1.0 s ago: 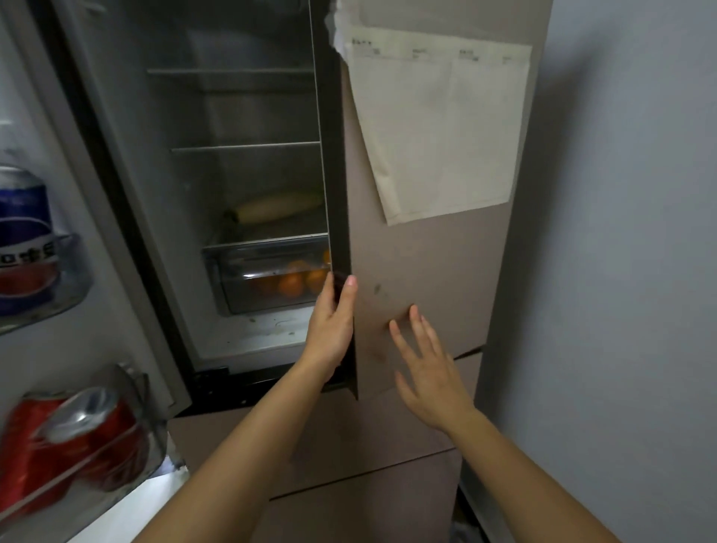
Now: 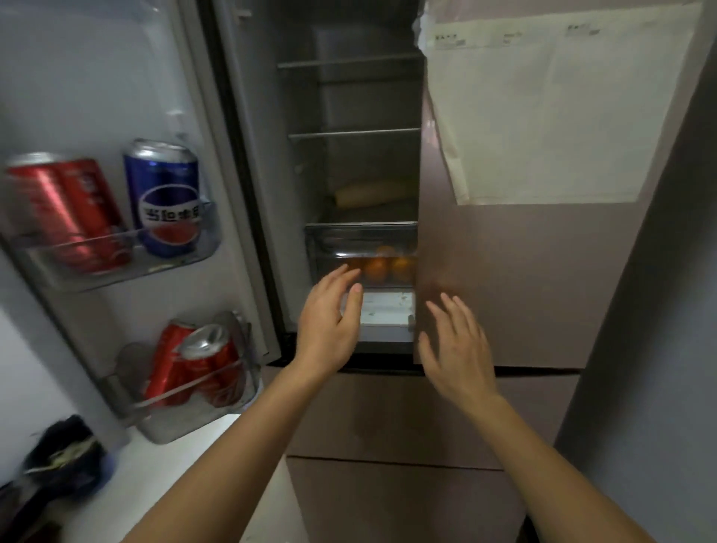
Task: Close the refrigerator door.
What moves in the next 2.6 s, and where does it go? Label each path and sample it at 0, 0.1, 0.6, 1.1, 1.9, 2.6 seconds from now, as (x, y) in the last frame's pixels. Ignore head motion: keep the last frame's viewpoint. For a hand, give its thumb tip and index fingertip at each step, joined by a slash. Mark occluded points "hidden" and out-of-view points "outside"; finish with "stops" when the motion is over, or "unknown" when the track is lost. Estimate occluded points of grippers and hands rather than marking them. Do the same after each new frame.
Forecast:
pinkish-brown refrigerator door with can racks and two paper sheets: (123, 213) (123, 213) (98, 208) (104, 242) (271, 215) (311, 200)
left hand: (356, 286)/(357, 269) (301, 297)/(302, 276) outside outside/(27, 336) (326, 299)/(288, 264) (358, 313)/(363, 268)
right hand: (423, 335)/(431, 303) (384, 333)/(391, 301) (156, 411)/(150, 375) (184, 437)/(204, 374) (378, 356)/(397, 310) (399, 327)/(453, 284)

